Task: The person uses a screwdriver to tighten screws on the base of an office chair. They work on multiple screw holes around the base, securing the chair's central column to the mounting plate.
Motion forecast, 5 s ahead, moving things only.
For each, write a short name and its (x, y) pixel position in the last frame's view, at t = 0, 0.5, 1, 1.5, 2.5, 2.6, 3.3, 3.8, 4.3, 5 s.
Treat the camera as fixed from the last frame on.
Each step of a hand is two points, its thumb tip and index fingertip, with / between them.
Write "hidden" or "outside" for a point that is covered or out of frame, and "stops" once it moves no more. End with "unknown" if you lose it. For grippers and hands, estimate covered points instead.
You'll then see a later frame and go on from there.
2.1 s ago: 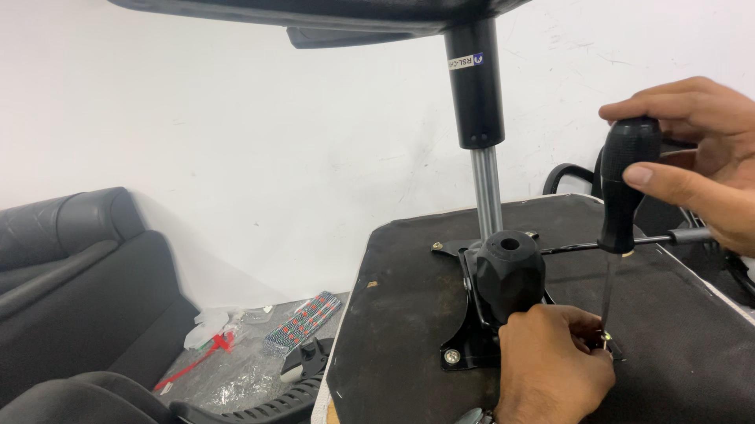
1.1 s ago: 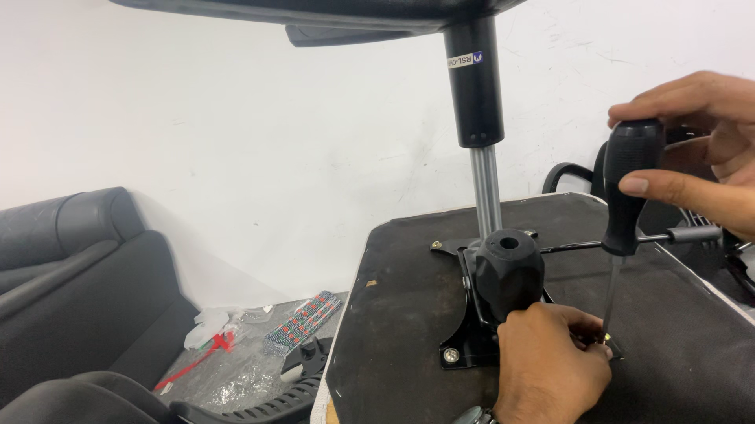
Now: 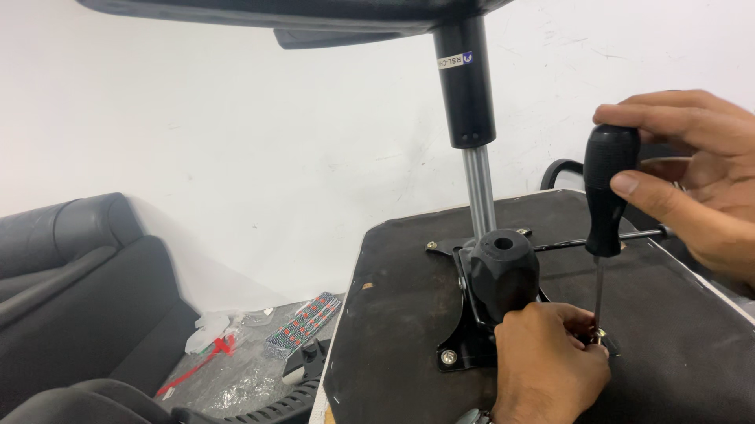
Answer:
black-handled screwdriver: (605, 225) (615, 230) (628, 223) (627, 227) (616, 230) (622, 229) (622, 227) (612, 227) (622, 225) (615, 230)
left hand: (596, 348)/(593, 326) (584, 337)/(586, 317) (585, 340)/(586, 320) (597, 348)/(595, 328) (602, 346)/(599, 334) (601, 348)/(598, 337) (600, 352)/(593, 333) (594, 353)/(591, 329) (600, 355)/(599, 328) (604, 348)/(593, 340)
right hand: (615, 181)/(607, 123) (603, 192)/(615, 137) (617, 178)/(629, 129) (609, 189)/(617, 134) (620, 173)/(604, 130) (605, 181)/(609, 132) (626, 167)/(619, 126) (607, 168)/(608, 124) (607, 172)/(617, 130) (607, 175)/(611, 124)

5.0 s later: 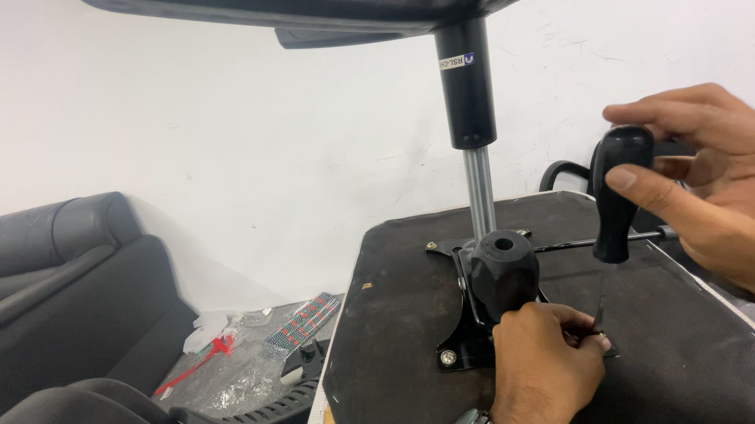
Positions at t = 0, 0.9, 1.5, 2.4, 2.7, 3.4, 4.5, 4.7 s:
black-handled screwdriver: (615, 227) (612, 225) (617, 224) (604, 229) (597, 226) (606, 227) (610, 223) (612, 223)
right hand: (607, 173)/(611, 122) (603, 170)/(619, 126) (614, 166)/(621, 124) (611, 175)/(594, 133) (601, 172)/(586, 129) (598, 182)/(598, 131) (619, 166)/(615, 123) (607, 165)/(614, 123)

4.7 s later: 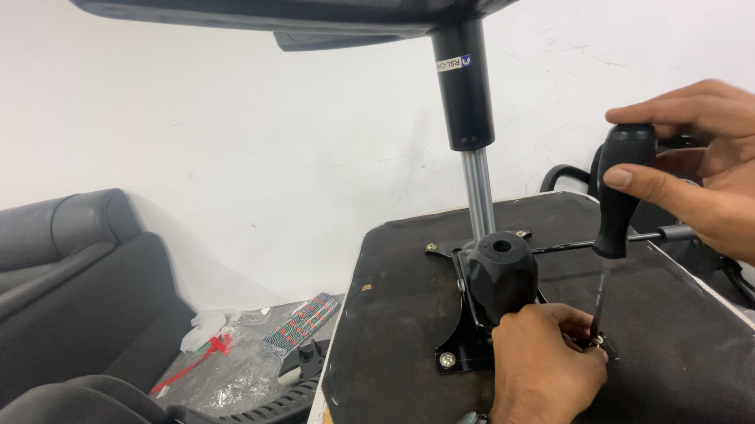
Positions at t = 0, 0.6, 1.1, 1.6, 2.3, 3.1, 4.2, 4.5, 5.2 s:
right hand: (608, 168)/(616, 127) (613, 164)/(614, 122) (631, 167)/(617, 127) (619, 167)/(615, 126) (622, 164)/(615, 132) (613, 174)/(607, 127) (606, 168)/(604, 130) (596, 174)/(601, 137) (600, 175)/(602, 134)

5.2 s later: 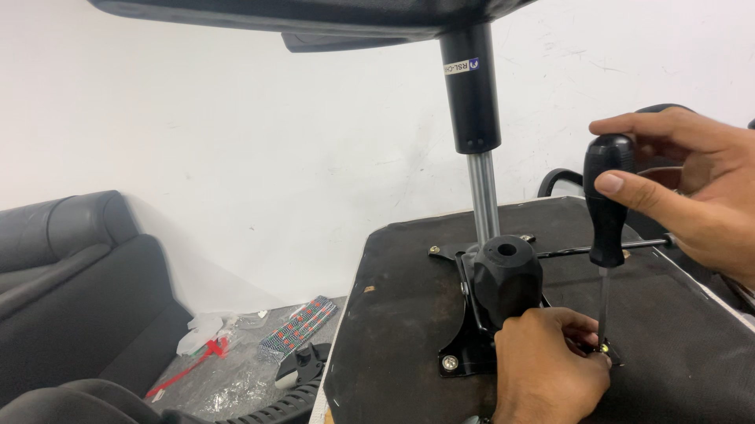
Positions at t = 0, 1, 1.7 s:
right hand: (602, 179)/(604, 139) (594, 182)/(607, 140) (610, 163)/(631, 132)

